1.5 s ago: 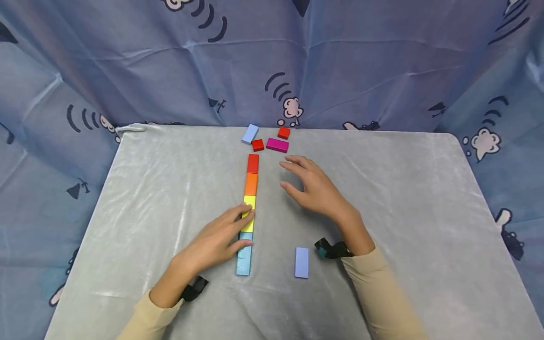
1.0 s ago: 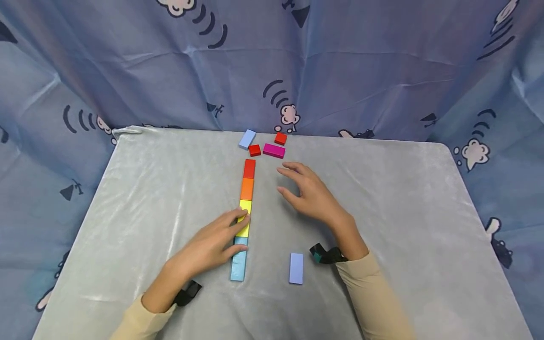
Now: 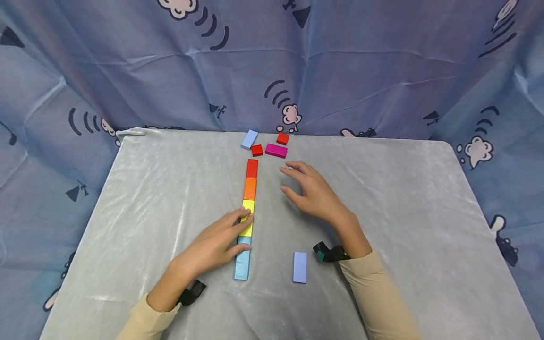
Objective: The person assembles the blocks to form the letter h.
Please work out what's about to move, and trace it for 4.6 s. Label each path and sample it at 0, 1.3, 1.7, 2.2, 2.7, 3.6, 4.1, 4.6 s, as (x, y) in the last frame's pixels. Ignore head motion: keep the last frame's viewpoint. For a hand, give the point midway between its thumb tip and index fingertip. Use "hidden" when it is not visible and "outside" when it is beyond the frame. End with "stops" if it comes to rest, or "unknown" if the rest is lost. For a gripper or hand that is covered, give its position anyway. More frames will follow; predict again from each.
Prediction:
right hand: (290, 179) (282, 180) (282, 179) (282, 176) (284, 174) (283, 174) (286, 170) (289, 167)

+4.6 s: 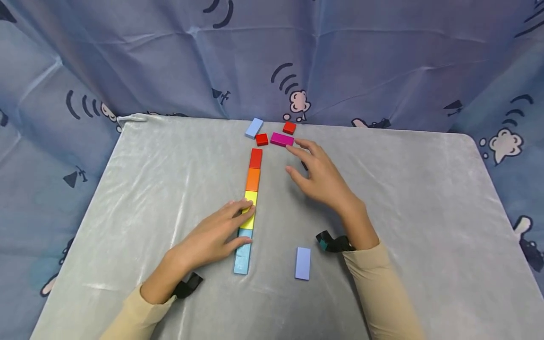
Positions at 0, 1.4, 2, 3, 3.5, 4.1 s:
periwinkle blue rectangular block: (254, 127) (254, 127) (254, 127) (252, 130) (254, 133) (271, 171)
right hand: (295, 159) (275, 144) (263, 135) (259, 130) (262, 132) (278, 173)

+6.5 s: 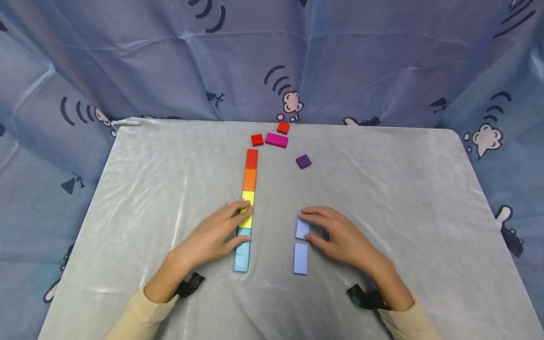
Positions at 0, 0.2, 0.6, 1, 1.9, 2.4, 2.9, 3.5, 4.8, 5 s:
right hand: (311, 226) (311, 227) (308, 227) (308, 227) (308, 231) (308, 232) (307, 230) (308, 228) (309, 202) (308, 194)

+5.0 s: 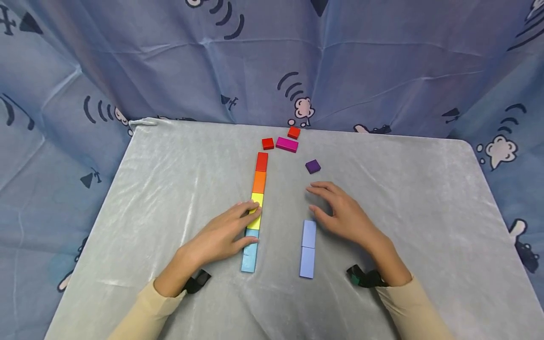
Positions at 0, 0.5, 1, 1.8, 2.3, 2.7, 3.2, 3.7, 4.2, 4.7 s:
small dark purple block: (313, 166) (313, 166) (311, 166) (309, 173) (309, 176) (306, 182) (308, 199) (309, 208) (310, 210) (311, 212)
right hand: (318, 198) (322, 172) (319, 168) (312, 170) (315, 174) (312, 181) (314, 197) (315, 207) stops

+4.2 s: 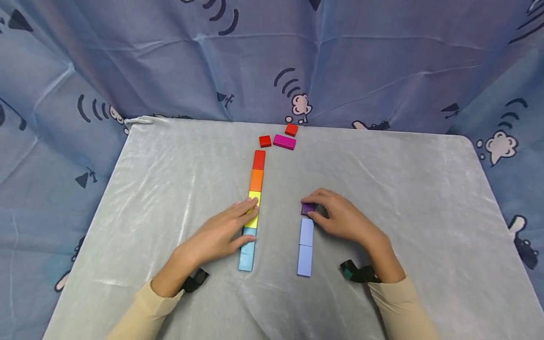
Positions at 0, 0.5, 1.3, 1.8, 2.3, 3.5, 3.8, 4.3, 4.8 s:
right hand: (314, 207) (314, 208) (314, 209) (314, 209) (311, 207) (311, 245) stops

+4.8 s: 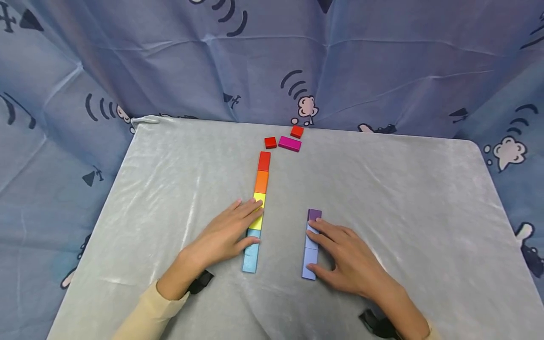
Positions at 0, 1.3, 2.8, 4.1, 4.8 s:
magenta rectangular block: (290, 144) (290, 144) (290, 144) (294, 149) (294, 163)
left hand: (270, 225) (283, 190) (302, 159) (301, 148) (308, 164)

